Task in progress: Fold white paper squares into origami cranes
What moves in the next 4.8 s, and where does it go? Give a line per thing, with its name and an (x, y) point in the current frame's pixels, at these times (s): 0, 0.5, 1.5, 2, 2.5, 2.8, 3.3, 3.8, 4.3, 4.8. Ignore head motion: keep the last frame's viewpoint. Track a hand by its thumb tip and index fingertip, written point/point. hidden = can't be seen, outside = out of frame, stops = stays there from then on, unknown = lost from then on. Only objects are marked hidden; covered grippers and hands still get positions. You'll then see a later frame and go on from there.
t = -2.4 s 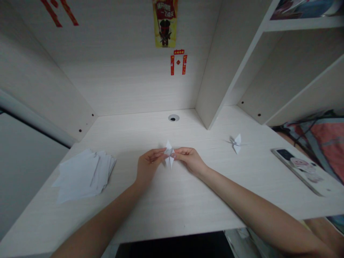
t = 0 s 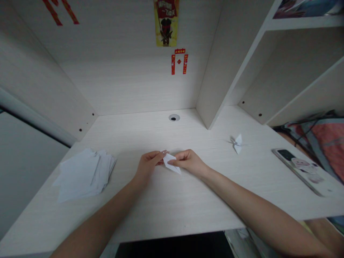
partly folded white origami paper: (171, 163) (171, 162) (169, 162) (169, 161) (170, 156) (170, 147) (170, 150) (166, 149) (164, 148) (167, 150)
left hand: (166, 154)/(167, 160) (164, 152)/(166, 152) (169, 155)/(164, 165) (168, 155)/(164, 163) (168, 150)/(170, 150) (167, 137)/(169, 137) (167, 139)/(168, 140) (162, 139)/(164, 138) (160, 138)/(161, 136) (163, 139)/(164, 138)
right hand: (170, 163)/(172, 167) (170, 164)/(172, 167) (169, 161)/(169, 166) (169, 159)/(170, 163) (170, 155)/(170, 158) (171, 144)/(170, 148) (171, 148)/(171, 151) (170, 150)/(171, 156) (169, 152)/(172, 159) (168, 153)/(171, 160)

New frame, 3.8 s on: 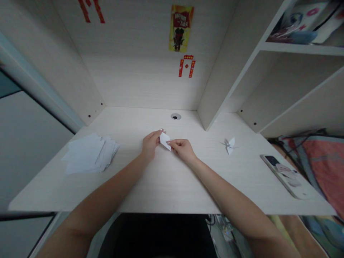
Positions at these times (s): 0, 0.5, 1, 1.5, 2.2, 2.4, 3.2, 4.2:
partly folded white origami paper: (165, 140) (163, 140) (166, 142) (165, 142) (169, 141) (170, 140) (174, 139) (174, 136)
left hand: (163, 131)/(164, 131) (161, 130)/(162, 130) (164, 132)/(165, 132) (163, 131)/(165, 133) (167, 135)/(168, 138) (167, 139)/(166, 140) (174, 145)/(174, 144) (172, 140)/(172, 139)
right hand: (168, 142)/(169, 148) (167, 143)/(169, 151) (167, 144)/(168, 151) (165, 146)/(165, 154) (168, 145)/(171, 152) (171, 141)/(175, 148) (178, 134)/(180, 139) (187, 129)/(184, 125)

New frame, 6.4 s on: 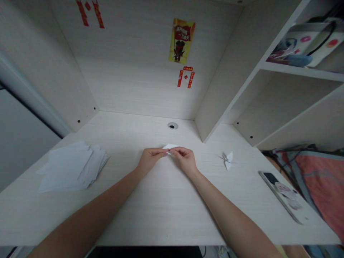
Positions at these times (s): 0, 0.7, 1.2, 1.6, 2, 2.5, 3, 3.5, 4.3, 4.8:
left hand: (168, 153)/(168, 151) (167, 153)/(166, 150) (168, 152)/(166, 151) (168, 152)/(166, 146) stops
right hand: (171, 151)/(170, 151) (172, 150)/(171, 150) (172, 150)/(170, 150) (172, 150)/(171, 149) (170, 152)/(171, 147) (172, 150)/(172, 147) (172, 150)/(172, 148) (172, 150)/(172, 148) (173, 150)/(173, 148) (173, 149)/(178, 150)

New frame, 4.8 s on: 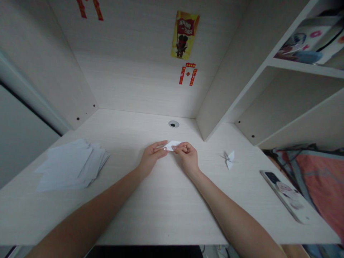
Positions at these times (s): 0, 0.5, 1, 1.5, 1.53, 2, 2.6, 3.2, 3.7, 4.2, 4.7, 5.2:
partly folded white origami paper: (171, 145) (172, 147) (172, 146) (172, 146) (172, 145) (172, 146) (172, 146) (168, 146) (171, 157) (172, 144) (168, 148) (168, 149)
left hand: (168, 150)/(167, 142) (171, 153)/(169, 146) (169, 151)/(167, 144) (170, 152)/(168, 145) (171, 152)/(168, 146) (171, 153)/(169, 145) (170, 152)/(168, 144) (166, 149)/(166, 148) (172, 158)/(170, 145) (171, 154)/(169, 140) (167, 151)/(169, 145) (169, 153)/(170, 147)
right hand: (175, 148)/(179, 149) (174, 150)/(179, 143) (175, 148)/(180, 138) (176, 147)/(180, 138) (176, 147)/(180, 138) (176, 147)/(181, 138) (177, 147)/(181, 138) (173, 150)/(179, 151) (172, 151)/(177, 146) (181, 144)/(182, 141) (173, 151)/(172, 145) (172, 152)/(171, 149)

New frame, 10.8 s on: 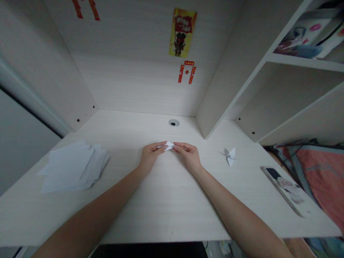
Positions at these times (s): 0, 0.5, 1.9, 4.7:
right hand: (176, 147)/(175, 143) (176, 146)/(175, 142) (173, 148)/(172, 153) (172, 150)/(171, 152)

